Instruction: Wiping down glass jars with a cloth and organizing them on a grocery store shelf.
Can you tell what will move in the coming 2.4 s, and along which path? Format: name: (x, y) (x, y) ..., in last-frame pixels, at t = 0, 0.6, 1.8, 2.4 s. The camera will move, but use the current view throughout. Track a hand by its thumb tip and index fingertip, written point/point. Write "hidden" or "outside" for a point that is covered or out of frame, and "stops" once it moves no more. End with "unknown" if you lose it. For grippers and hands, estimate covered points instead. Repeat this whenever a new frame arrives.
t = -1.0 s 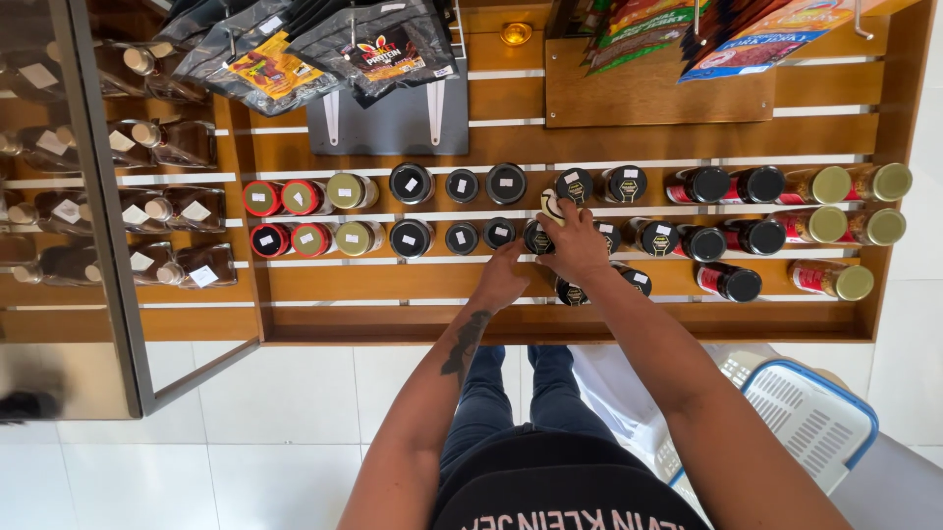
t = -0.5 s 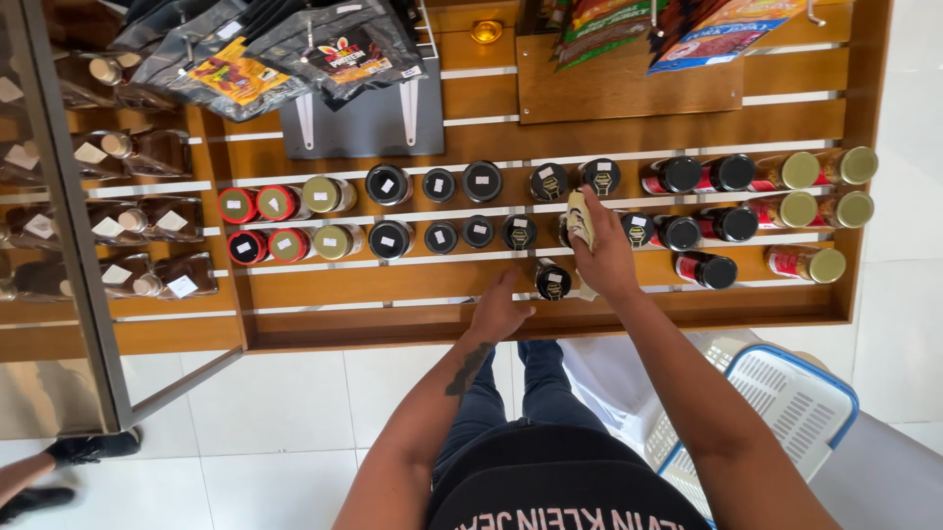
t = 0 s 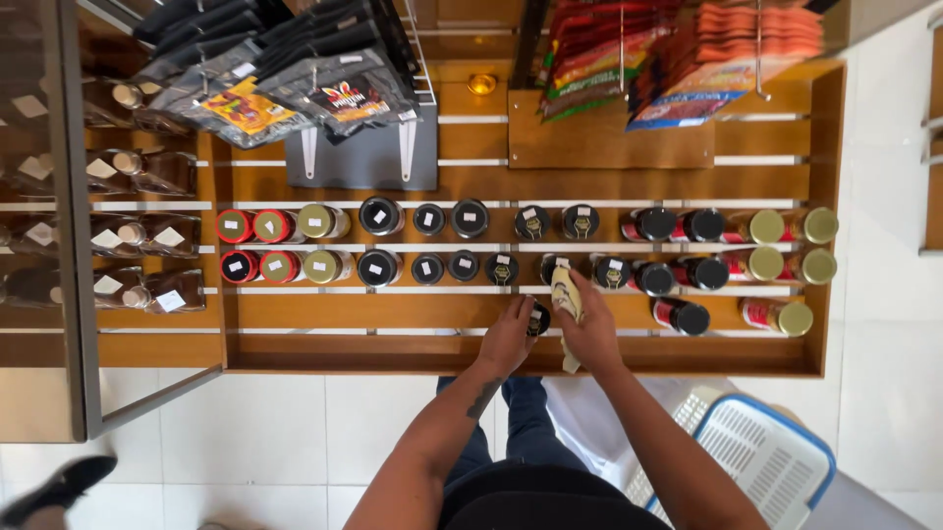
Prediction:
pale yellow cloth: (566, 299) (601, 288) (495, 321) (545, 307)
glass jar with black lid and black-gold label: (535, 318) (516, 318) (423, 270) (421, 283)
left hand: (532, 336)/(531, 295) (538, 348)/(516, 286) (460, 291)/(422, 208) (428, 288)/(389, 195)
right hand: (556, 309)/(570, 269) (582, 292)/(597, 254) (498, 346)/(464, 327) (550, 300)/(541, 266)

